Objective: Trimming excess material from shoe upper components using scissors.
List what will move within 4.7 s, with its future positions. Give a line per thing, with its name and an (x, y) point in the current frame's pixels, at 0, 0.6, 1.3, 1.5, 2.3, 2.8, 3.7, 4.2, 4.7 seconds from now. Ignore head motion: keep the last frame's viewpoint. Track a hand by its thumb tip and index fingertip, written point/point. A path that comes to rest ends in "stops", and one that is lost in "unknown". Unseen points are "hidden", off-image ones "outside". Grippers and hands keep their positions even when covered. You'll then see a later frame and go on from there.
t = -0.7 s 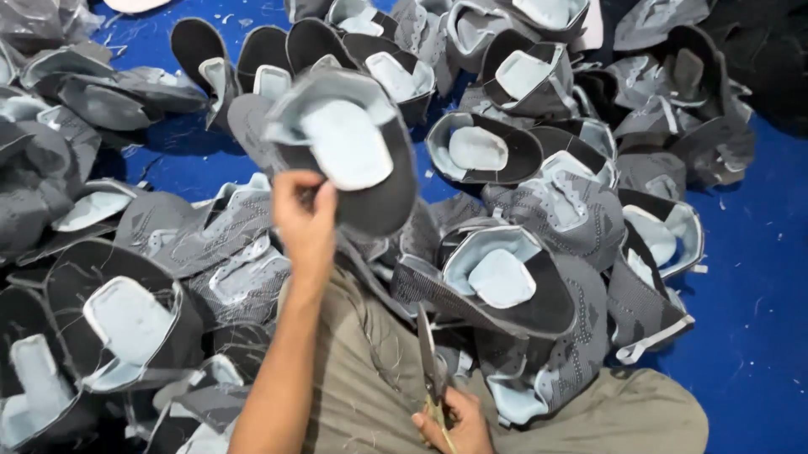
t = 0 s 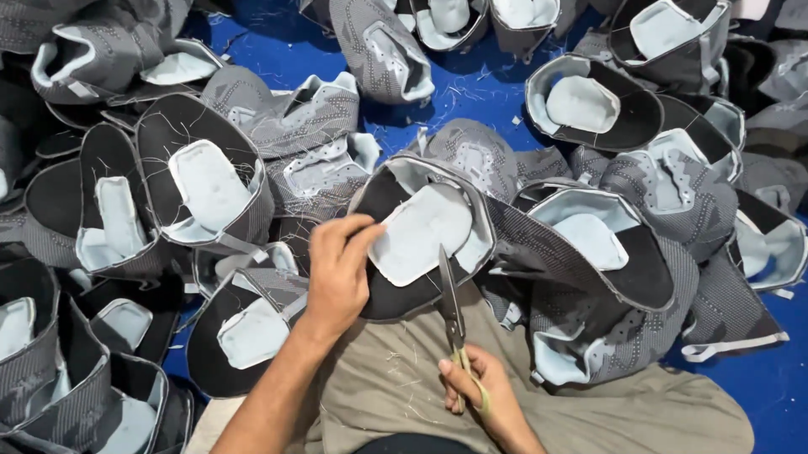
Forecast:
scissors with yellow-green handles: (456, 330) (462, 352) (442, 341) (429, 327) (475, 335) (469, 300) (475, 312) (467, 300) (465, 293)
left hand: (357, 250)/(373, 226) (401, 276)/(407, 258) (389, 246)/(380, 246) (390, 244)/(382, 247) (448, 240)/(433, 222) (437, 222)/(431, 220) (439, 236)/(436, 220) (427, 224)/(423, 219) (431, 220)/(427, 219)
right hand: (444, 362)/(450, 375) (487, 391)/(460, 394) (483, 365)/(450, 391) (472, 351)/(431, 370) (501, 365)/(474, 389) (501, 323)/(468, 350) (509, 347)/(468, 356) (504, 324)/(468, 351) (500, 312)/(462, 338)

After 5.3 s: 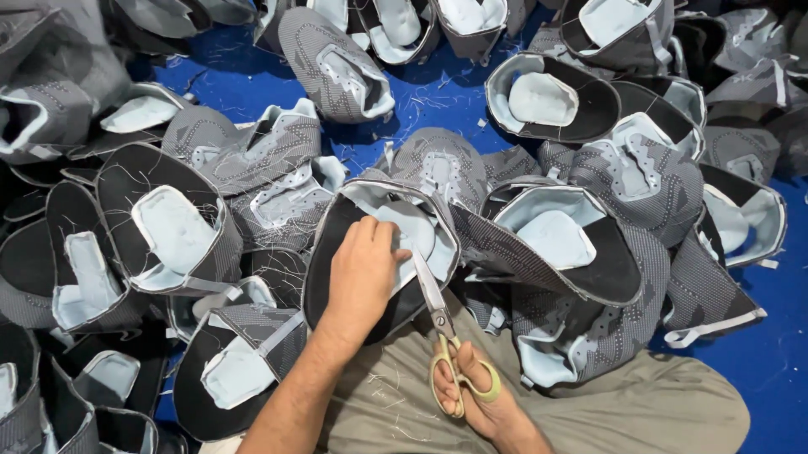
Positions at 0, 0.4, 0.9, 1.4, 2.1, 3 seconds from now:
scissors with yellow-green handles: (441, 320) (431, 313) (440, 339) (438, 340) (442, 346) (468, 384)
left hand: (407, 253)/(394, 235) (394, 241)/(389, 239) (397, 243)/(400, 231) (362, 246)/(359, 224) (331, 297)/(340, 304) (377, 329)/(369, 313)
right hand: (471, 346)/(448, 372) (469, 331)/(433, 360) (463, 360)/(450, 391) (456, 368)/(448, 396) (446, 384)/(446, 405) (525, 408)/(462, 414)

